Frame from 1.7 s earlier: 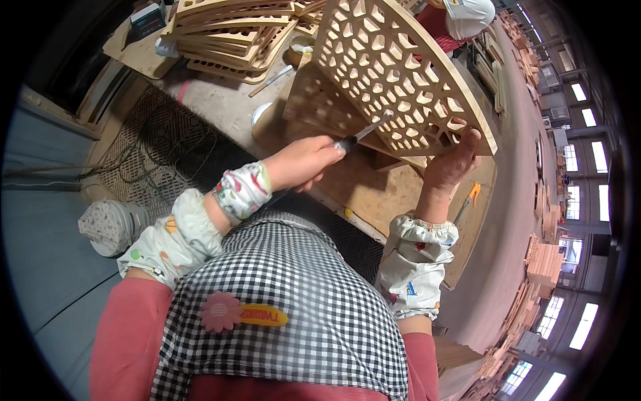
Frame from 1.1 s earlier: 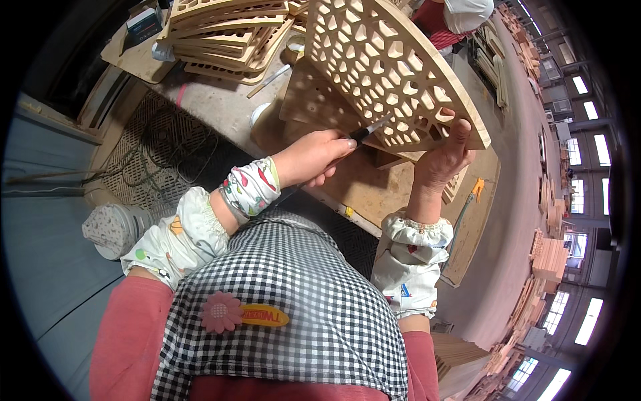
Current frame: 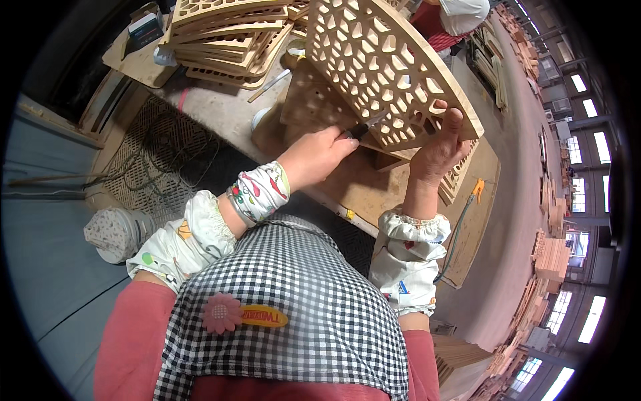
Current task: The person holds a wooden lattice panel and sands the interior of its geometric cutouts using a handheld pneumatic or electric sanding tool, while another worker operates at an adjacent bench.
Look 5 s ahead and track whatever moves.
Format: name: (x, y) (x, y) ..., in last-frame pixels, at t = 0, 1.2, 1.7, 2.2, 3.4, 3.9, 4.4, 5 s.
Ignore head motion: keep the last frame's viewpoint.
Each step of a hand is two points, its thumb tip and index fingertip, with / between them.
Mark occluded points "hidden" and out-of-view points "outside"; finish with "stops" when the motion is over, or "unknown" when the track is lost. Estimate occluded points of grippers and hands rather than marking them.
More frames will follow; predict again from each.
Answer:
red and black handheld sanding tool: (349, 137) (349, 139) (345, 132) (340, 140) (349, 158) (343, 172) (352, 176) (362, 171)
left hand: (352, 143)/(342, 152) (352, 148)/(337, 139) (347, 144)/(336, 131) (342, 150)/(330, 137) (353, 167)/(338, 154) (350, 178)/(334, 181) (362, 165)/(356, 183) (373, 159)/(367, 177)
right hand: (457, 108)/(447, 99) (460, 104)/(448, 97) (455, 102)/(442, 94) (453, 103)/(444, 94) (458, 107)/(446, 99) (463, 107)/(447, 98) (464, 108)/(448, 98) (472, 111)/(447, 102)

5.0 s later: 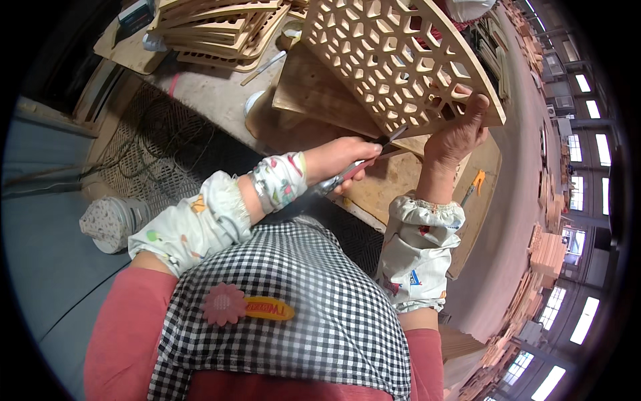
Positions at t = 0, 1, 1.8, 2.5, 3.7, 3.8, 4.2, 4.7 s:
red and black handheld sanding tool: (365, 159) (351, 161) (364, 162) (369, 149) (369, 149) (357, 156) (323, 173) (355, 142)
left hand: (377, 146)/(370, 165) (358, 153)/(351, 169) (371, 151)/(371, 172) (381, 155)/(368, 164) (376, 162)/(361, 145) (363, 168)/(349, 154) (329, 189)/(326, 159) (365, 149)/(355, 133)
right hand: (488, 97)/(459, 86) (485, 97)/(460, 86) (487, 98)/(458, 87) (469, 97)/(455, 86) (465, 93)/(454, 82) (468, 93)/(457, 82) (487, 120)/(472, 111) (488, 123)/(473, 113)

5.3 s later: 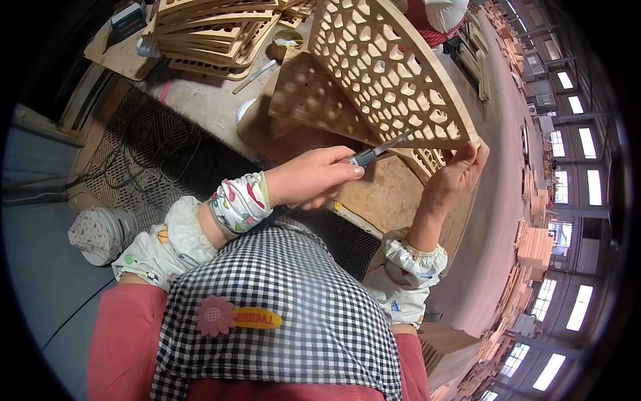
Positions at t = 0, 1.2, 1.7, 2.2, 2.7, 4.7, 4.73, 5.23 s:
wooden lattice panel: (388, 74) (384, 72) (385, 71) (381, 73) (380, 72) (381, 84) (380, 84) (369, 64)
red and black handheld sanding tool: (353, 163) (355, 163) (350, 167) (364, 171) (356, 168) (336, 162) (336, 161) (298, 184)
left hand: (358, 172)/(355, 179) (357, 169)/(351, 181) (359, 177)/(353, 182) (375, 185)/(371, 165) (367, 182)/(361, 157) (345, 175)/(343, 169) (344, 177)/(342, 170) (304, 196)/(305, 189)
right hand: (475, 145)/(460, 138) (474, 151)/(461, 138) (475, 150)/(460, 140) (463, 155)/(455, 141) (458, 155)/(451, 141) (437, 139)/(439, 133) (438, 139)/(439, 133) (468, 112)/(442, 102)

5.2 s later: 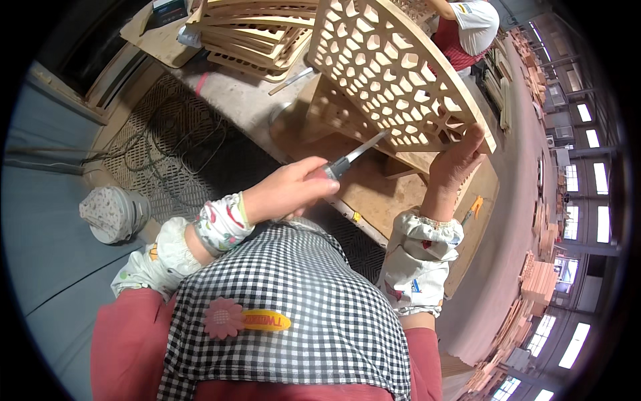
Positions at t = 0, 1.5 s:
left hand: (332, 184)/(331, 180) (341, 160)/(334, 174)
right hand: (475, 124)/(455, 116) (477, 109)/(459, 103)

